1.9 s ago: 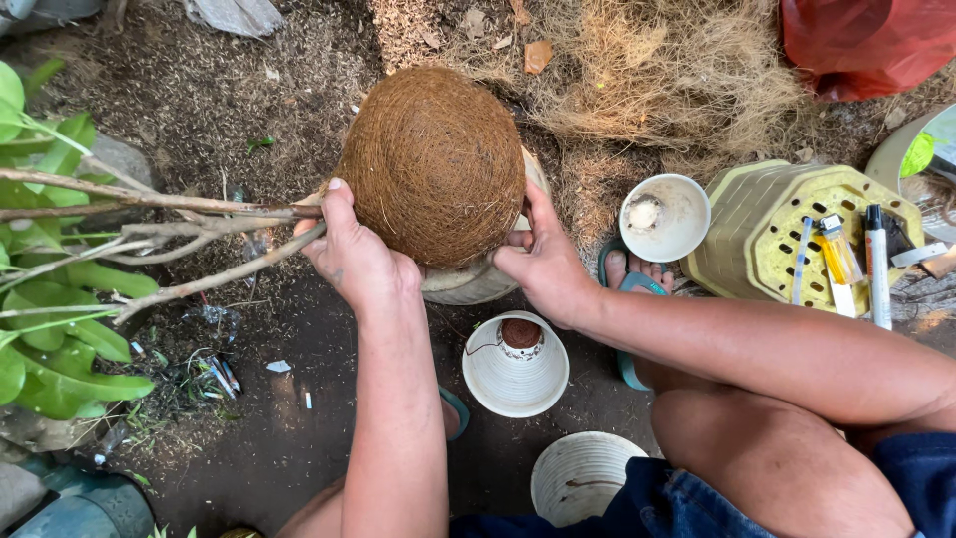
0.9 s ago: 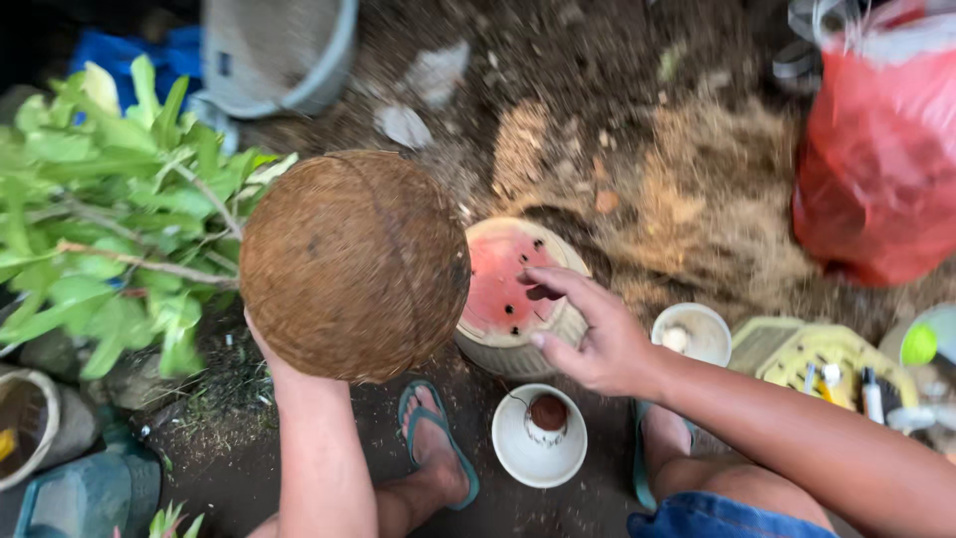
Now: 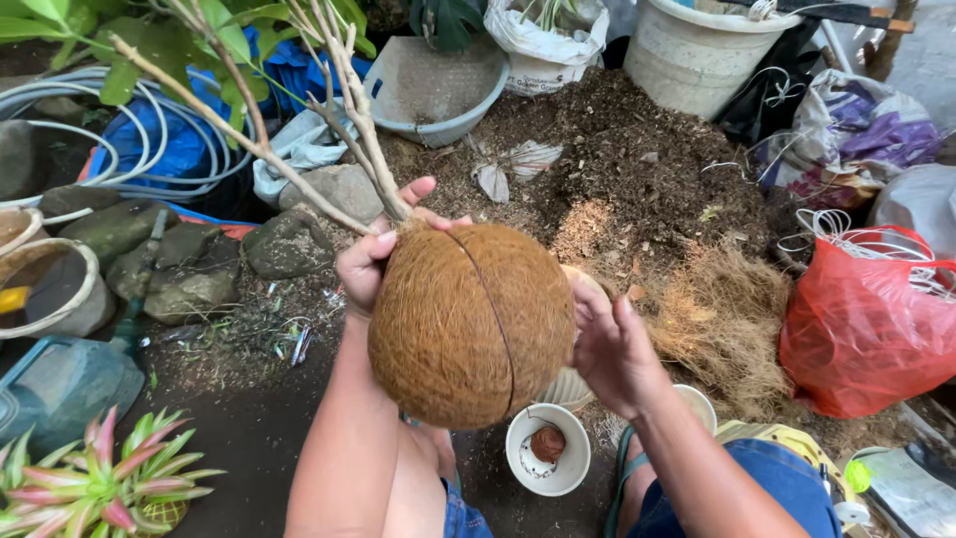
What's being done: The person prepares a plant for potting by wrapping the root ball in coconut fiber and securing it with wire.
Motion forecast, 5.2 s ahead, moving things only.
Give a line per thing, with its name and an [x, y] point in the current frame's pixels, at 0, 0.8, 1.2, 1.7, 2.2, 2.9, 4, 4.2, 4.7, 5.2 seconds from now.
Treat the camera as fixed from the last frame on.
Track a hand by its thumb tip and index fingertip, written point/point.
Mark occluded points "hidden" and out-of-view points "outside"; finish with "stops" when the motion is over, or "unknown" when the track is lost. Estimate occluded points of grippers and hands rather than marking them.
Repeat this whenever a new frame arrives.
leafy plant with coconut fiber root ball: [469, 323] [537, 329] [509, 335] [489, 358] [536, 317] [570, 319] [560, 302] stops
thin brown wire: [494, 314] [543, 327] [494, 333] [480, 358] [518, 318] [559, 323] [558, 292] [558, 297] stops
left hand: [390, 242]/[430, 183] [490, 243]/[493, 230] [485, 241]/[475, 230] [493, 291]/[493, 256] [549, 236]/[541, 189] [596, 266]/[606, 246] [542, 314]/[526, 301] [541, 313]/[524, 300] [543, 323]/[525, 308] [546, 327]/[526, 316]
right hand: [618, 304]/[559, 275] [640, 310]/[573, 301] [596, 336]/[556, 300] [572, 304]/[561, 282] [607, 261]/[579, 260] [623, 315]/[634, 277] [591, 308]/[598, 281] [594, 302]/[602, 281] [596, 303]/[601, 290] [591, 310]/[597, 296]

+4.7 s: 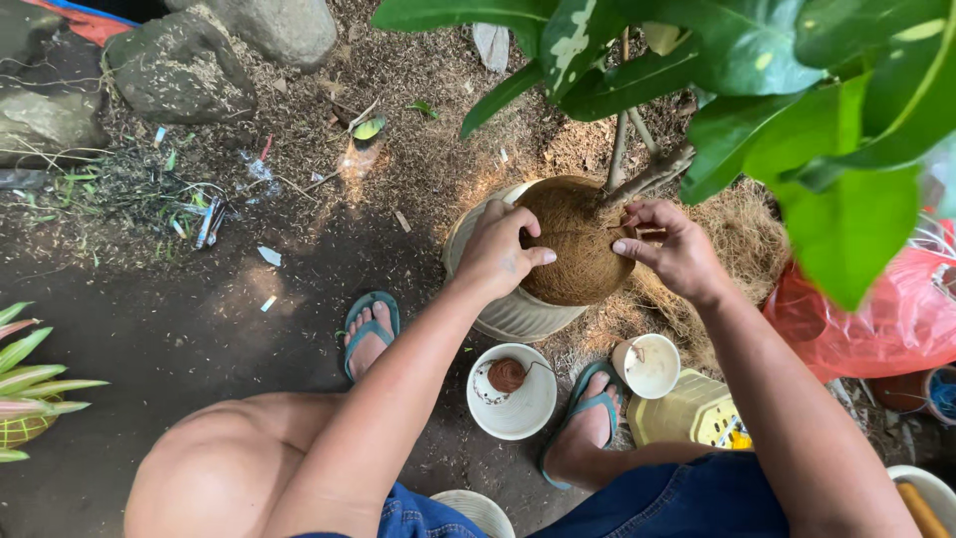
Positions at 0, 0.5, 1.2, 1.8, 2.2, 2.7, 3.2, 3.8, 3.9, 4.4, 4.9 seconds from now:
leafy plant with coconut fiber root ball: [575, 241] [572, 240] [579, 240] [577, 236] [561, 241] [594, 239] [615, 241] [597, 236] [596, 238] [586, 237] [575, 235]
thin brown wire: [575, 230] [575, 233] [586, 234] [569, 233] [558, 232] [592, 241] [599, 243] [602, 238] [600, 239] [592, 238] [593, 232]
left hand: [554, 258]/[533, 233] [556, 264]/[533, 244] [579, 257]/[557, 242] [579, 243]/[566, 238] [520, 261]/[486, 220] [569, 289]/[531, 233] [533, 259]/[534, 241] [571, 267]/[555, 241] [575, 267]/[554, 240] [588, 268]/[557, 245] [591, 263]/[553, 237]
right hand: [620, 246]/[629, 230] [611, 253]/[622, 236] [612, 249]/[621, 210] [609, 236]/[621, 221] [611, 242]/[620, 231] [668, 191]/[681, 185] [699, 193]/[706, 197] [674, 184]/[683, 194] [670, 185]/[676, 192] [650, 180]/[665, 187] [625, 178]/[646, 186]

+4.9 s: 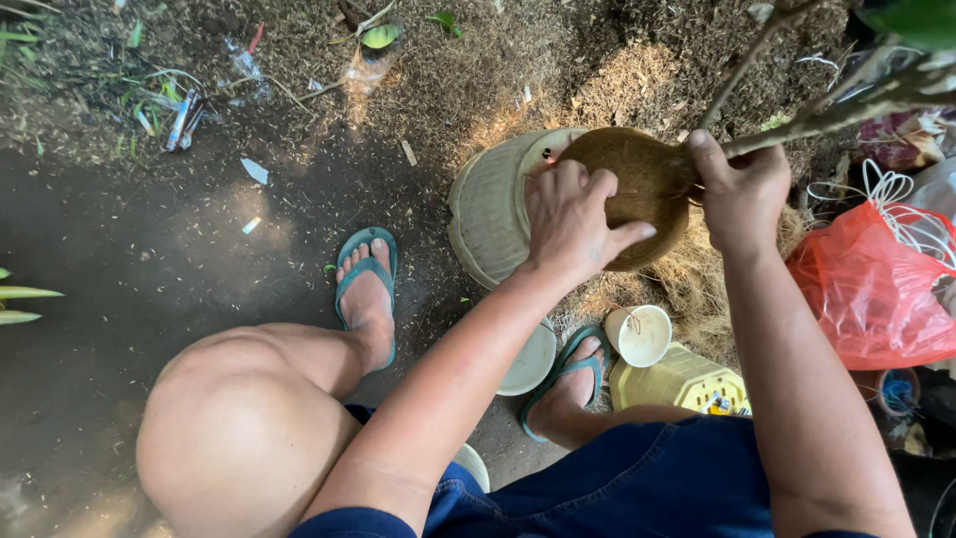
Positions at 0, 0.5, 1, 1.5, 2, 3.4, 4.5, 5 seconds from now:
leafy plant with coconut fiber root ball: [627, 196] [604, 194] [616, 202] [621, 206] [618, 209] [622, 212] [616, 202] [612, 204]
thin brown wire: [650, 196] [644, 211] [638, 226] [645, 230] [639, 232] [646, 234] [803, 205] [680, 198]
left hand: [643, 232]/[604, 196] [652, 211]/[609, 119] [625, 204]/[611, 119] [616, 199]/[607, 119] [610, 199]/[613, 123] [616, 203]/[620, 124] [626, 179]/[603, 118] [647, 169]/[613, 149]
right hand: [702, 136]/[721, 148] [647, 128]/[681, 128] [661, 193]/[667, 177] [659, 213]/[665, 204] [653, 216]/[663, 212] [643, 222]/[651, 219] [890, 221]/[943, 169] [729, 197]/[698, 205]

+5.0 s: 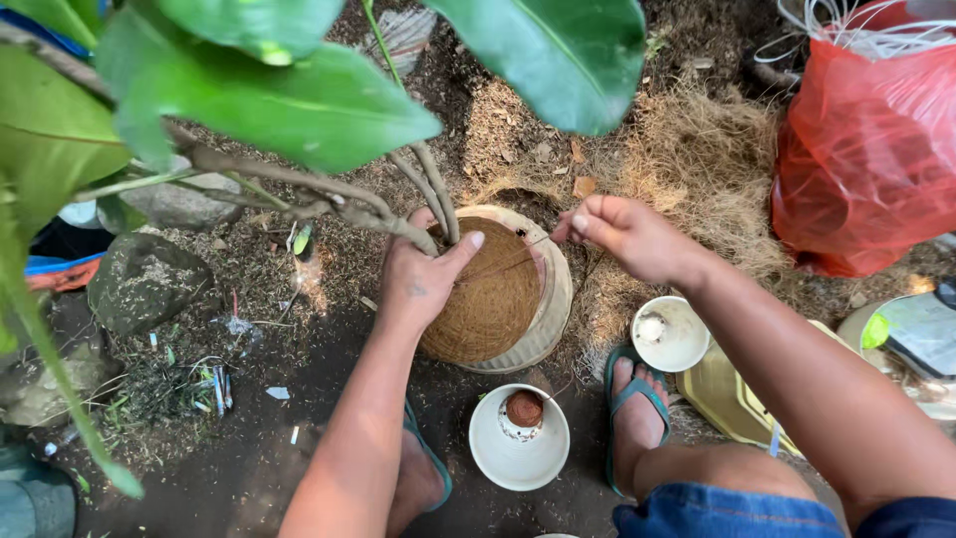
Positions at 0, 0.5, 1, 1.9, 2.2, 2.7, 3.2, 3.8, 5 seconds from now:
leafy plant with coconut fiber root ball: [475, 290] [466, 279] [466, 278] [409, 294] [403, 285] [413, 286] [468, 281] [486, 287] [462, 285]
thin brown wire: [530, 247] [533, 252] [510, 278] [467, 270] [463, 252] [520, 233] [516, 251] [505, 277] [527, 281]
left hand: [480, 246]/[450, 242] [446, 244]/[433, 223] [432, 244]/[422, 225] [347, 241]/[361, 215] [315, 239]/[338, 201] [321, 239]/[350, 199] [410, 235]/[421, 200] [448, 251]/[457, 215] [410, 243]/[422, 205]
right hand: [570, 219]/[559, 235] [572, 241]/[578, 252] [537, 265]/[532, 260] [517, 267]/[497, 271] [525, 284]/[496, 263] [588, 238]/[563, 224] [537, 304]/[536, 289] [530, 310]/[545, 302] [564, 265]/[558, 270]

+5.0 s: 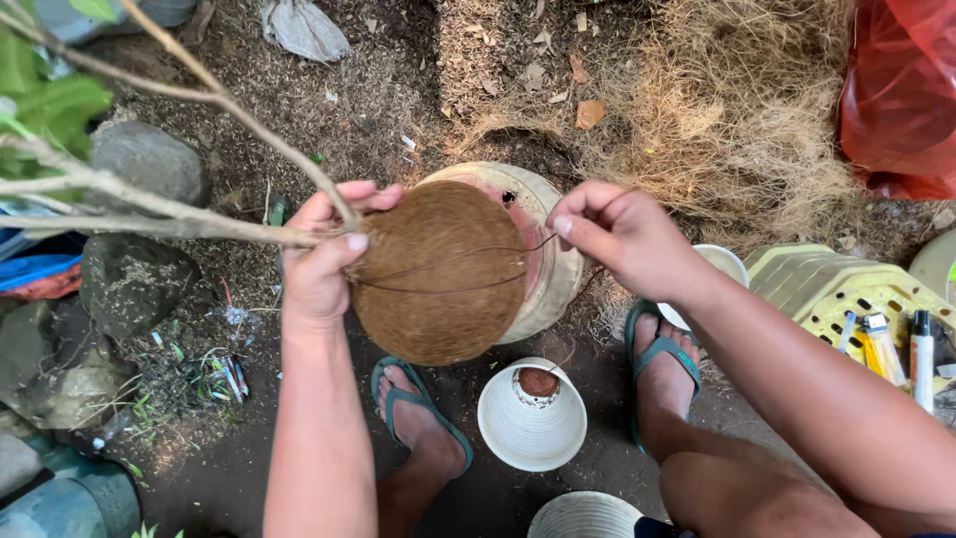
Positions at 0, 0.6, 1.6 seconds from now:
leafy plant with coconut fiber root ball: [438, 272] [362, 276] [335, 276]
thin brown wire: [515, 250] [482, 240] [420, 233]
left hand: [363, 239]/[369, 187] [252, 242]/[278, 183] [240, 237]/[274, 192]
right hand: [557, 224]/[553, 228] [528, 258]/[506, 262] [462, 281]/[455, 247]

